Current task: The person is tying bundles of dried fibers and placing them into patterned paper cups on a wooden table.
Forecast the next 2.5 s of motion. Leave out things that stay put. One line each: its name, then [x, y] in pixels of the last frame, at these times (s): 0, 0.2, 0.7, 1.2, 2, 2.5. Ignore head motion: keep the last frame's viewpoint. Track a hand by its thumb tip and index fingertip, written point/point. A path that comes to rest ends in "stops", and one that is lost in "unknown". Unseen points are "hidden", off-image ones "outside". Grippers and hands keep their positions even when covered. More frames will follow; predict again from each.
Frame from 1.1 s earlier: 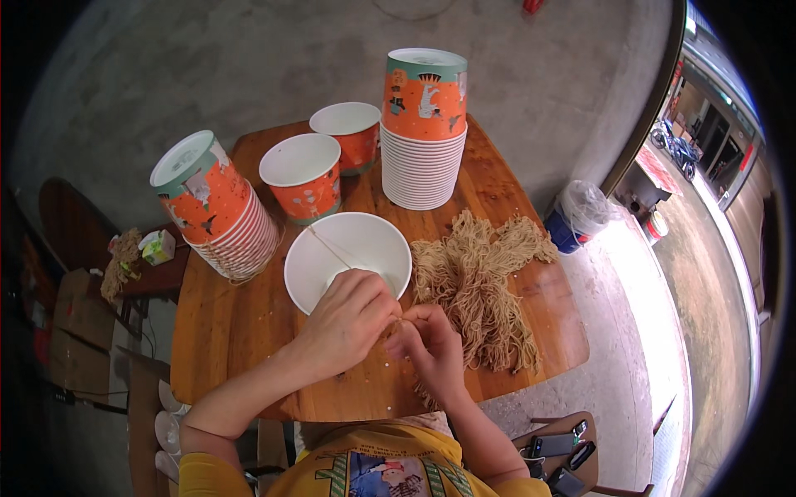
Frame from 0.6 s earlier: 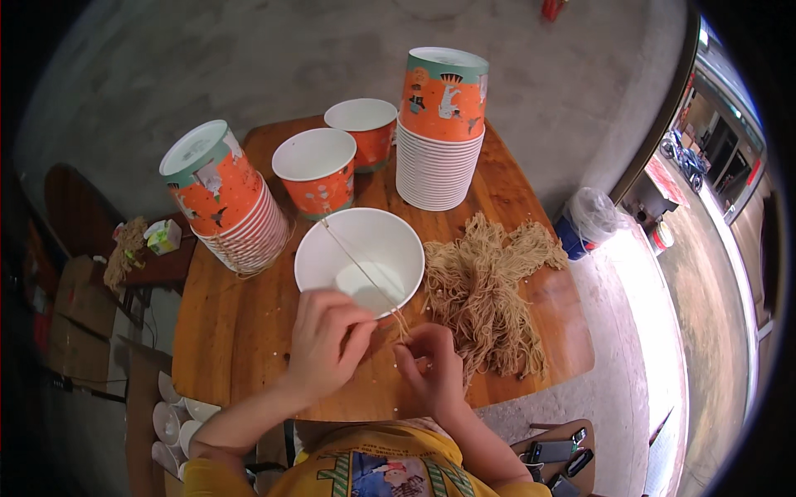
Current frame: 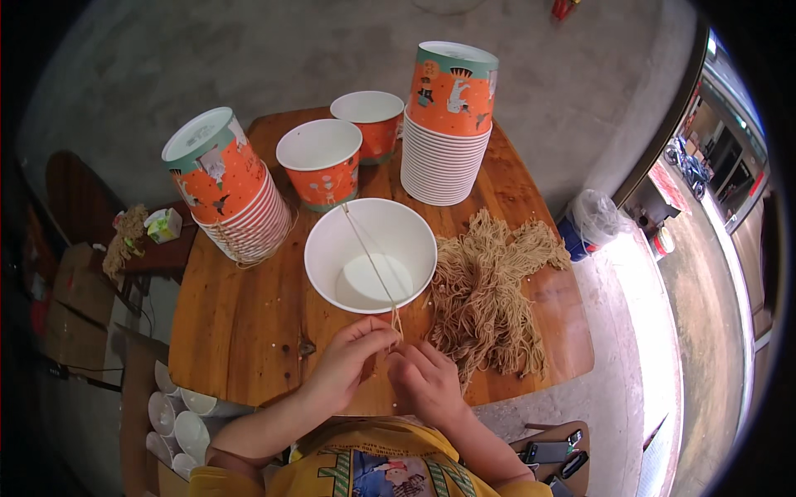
orange patterned paper cup: [371, 257] [373, 254] [406, 248] [371, 266] [192, 122] [212, 143]
tan twine string: [383, 285] [383, 282] [403, 277] [328, 241] [201, 176] [228, 177]
left hand: [390, 332]/[395, 335] [389, 319]/[391, 322] [376, 292]/[376, 296] [325, 312]/[311, 257] [185, 155]/[117, 101] [200, 142]/[156, 120]
right hand: [394, 371]/[390, 356] [393, 377]/[384, 363] [386, 372]/[380, 357] [438, 256]/[438, 254] [252, 89]/[248, 84] [241, 127]/[242, 118]

